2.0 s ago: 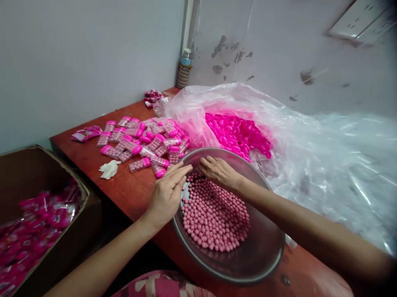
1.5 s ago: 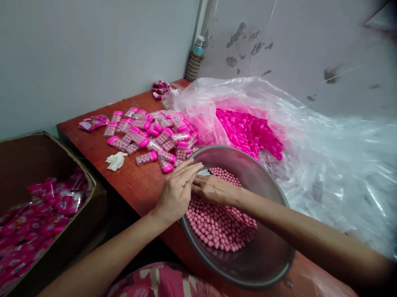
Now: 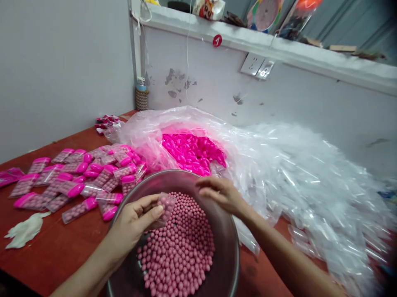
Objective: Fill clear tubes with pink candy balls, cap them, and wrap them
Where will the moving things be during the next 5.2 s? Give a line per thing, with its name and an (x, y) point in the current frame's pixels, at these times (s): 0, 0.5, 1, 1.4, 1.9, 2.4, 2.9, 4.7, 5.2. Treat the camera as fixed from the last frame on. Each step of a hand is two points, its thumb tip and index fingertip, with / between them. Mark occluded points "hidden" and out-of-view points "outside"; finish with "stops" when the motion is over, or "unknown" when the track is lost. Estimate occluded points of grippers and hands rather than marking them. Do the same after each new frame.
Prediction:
clear plastic tube: (161, 210) (160, 210) (156, 208) (146, 208) (160, 215) (151, 223) (157, 223) (146, 203) hidden
pink tube cap: hidden hidden (200, 166) (168, 199) (171, 194) (158, 214) (166, 214) (158, 190) hidden
left hand: (165, 206)/(167, 195) (162, 204)/(168, 195) (160, 204)/(165, 197) (146, 203)/(155, 196) (158, 212)/(166, 205) (153, 220)/(162, 210) (155, 217)/(165, 202) (143, 197)/(147, 186) unknown
right hand: (200, 190)/(196, 185) (191, 158)/(191, 156) (198, 165)/(196, 162) (174, 207)/(171, 200) (174, 193)/(172, 187) (164, 221)/(158, 216) (175, 224)/(167, 207) (176, 211)/(173, 209) (310, 243)/(308, 240)

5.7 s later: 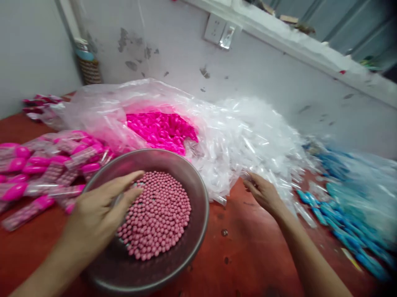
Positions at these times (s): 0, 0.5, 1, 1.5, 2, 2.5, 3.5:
metal bowl of pink candy balls: (144, 219) (144, 219) (150, 219) (148, 211) (125, 211) (128, 204) (128, 204)
clear plastic tube: (247, 178) (124, 193) (118, 185) (114, 179) (111, 175) (116, 178) (110, 187)
left hand: (140, 189)/(143, 173) (118, 192)/(127, 185) (98, 235)/(56, 211) (86, 224)/(75, 184) (68, 168)/(75, 146) (111, 180)/(117, 171) (111, 184)/(118, 177)
right hand: (244, 180)/(241, 175) (126, 220)/(114, 181) (138, 179)/(131, 179) (112, 212)/(104, 213) (115, 183)/(114, 163) (131, 178)/(130, 164) (176, 137)/(178, 135)

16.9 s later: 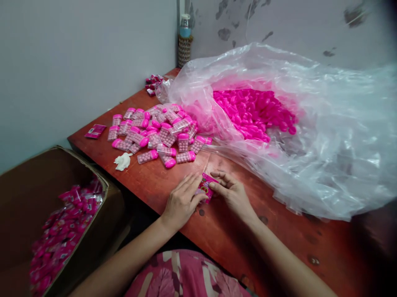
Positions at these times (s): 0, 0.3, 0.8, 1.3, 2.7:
stack of pink printed wrappers: (206, 186) (201, 190) (198, 188) (200, 189) (205, 187)
left hand: (205, 194)/(203, 176) (196, 187)/(198, 192) (197, 186)/(196, 193) (199, 190)/(197, 194) (152, 224)/(157, 217)
right hand: (210, 184)/(211, 176) (204, 183)/(209, 174) (204, 180)/(207, 175) (207, 183)/(207, 175) (213, 174)/(217, 184)

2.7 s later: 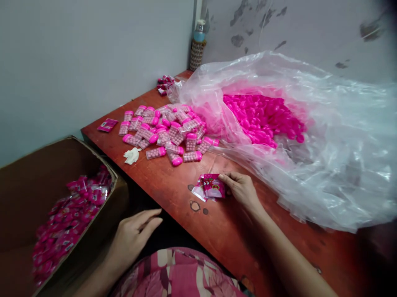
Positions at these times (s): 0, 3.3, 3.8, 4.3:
stack of pink printed wrappers: (210, 186) hidden hidden (230, 177)

